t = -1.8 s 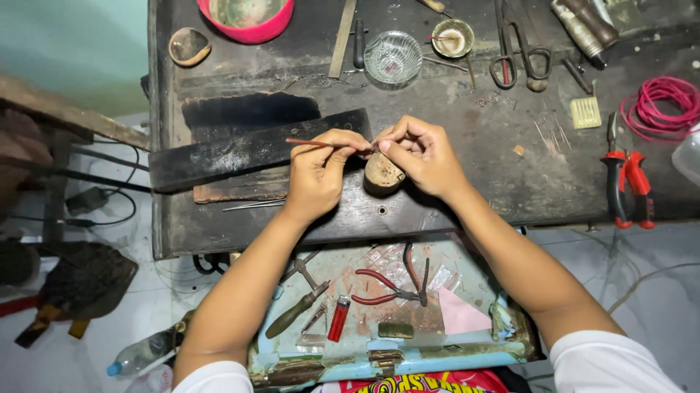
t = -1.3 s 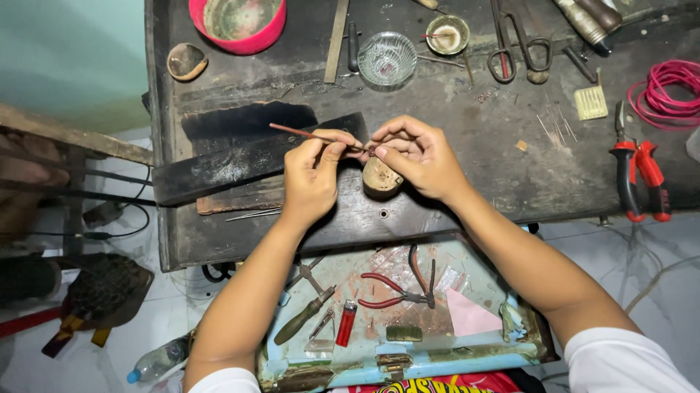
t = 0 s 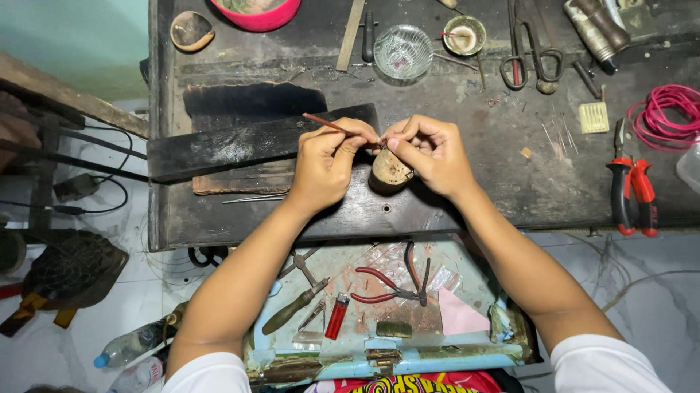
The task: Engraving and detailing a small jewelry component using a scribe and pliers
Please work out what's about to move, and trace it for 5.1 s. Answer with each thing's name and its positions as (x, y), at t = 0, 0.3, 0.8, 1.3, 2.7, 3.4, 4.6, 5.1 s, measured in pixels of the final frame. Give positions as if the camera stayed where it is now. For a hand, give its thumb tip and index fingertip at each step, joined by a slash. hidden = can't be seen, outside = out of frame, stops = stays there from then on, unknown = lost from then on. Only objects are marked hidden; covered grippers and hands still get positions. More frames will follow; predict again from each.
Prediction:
thin reddish-brown scribe: (341, 129) (341, 134) (338, 118) (342, 115) (336, 138) (337, 129) (343, 113) (340, 130)
right hand: (389, 142)/(397, 146) (389, 142)/(396, 145) (390, 142)/(389, 133) (390, 141)/(391, 136) (391, 141)/(397, 140) (393, 141)/(391, 132) (389, 143)/(396, 142) (389, 142)/(395, 141)

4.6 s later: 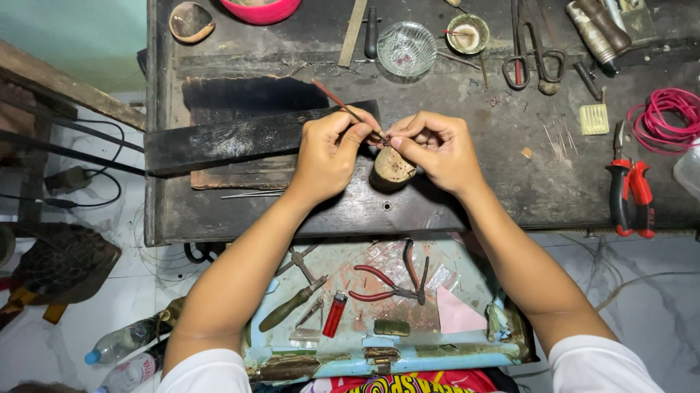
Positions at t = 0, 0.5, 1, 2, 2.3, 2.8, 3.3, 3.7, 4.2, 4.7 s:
thin reddish-brown scribe: (348, 110) (345, 127) (343, 132) (343, 122) (345, 124) (344, 127) (348, 131) (348, 132) (348, 132) (345, 123)
left hand: (368, 120)/(381, 130) (367, 128)/(380, 138) (368, 131)/(379, 143) (373, 123)/(381, 131) (377, 130)/(383, 135) (376, 130)/(382, 135) (377, 131)/(386, 135) (377, 133)/(387, 138) (376, 133)/(388, 139) (366, 127)/(378, 137)

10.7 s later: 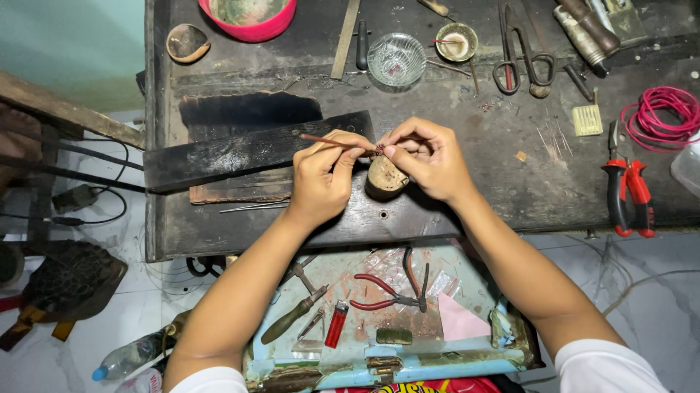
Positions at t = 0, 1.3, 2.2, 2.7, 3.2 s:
thin reddish-brown scribe: (338, 143) (334, 143) (327, 132) (332, 134) (336, 128)
left hand: (359, 142)/(371, 150) (357, 142)/(370, 151) (344, 136)/(359, 141) (353, 140)/(366, 143) (356, 138)/(367, 143)

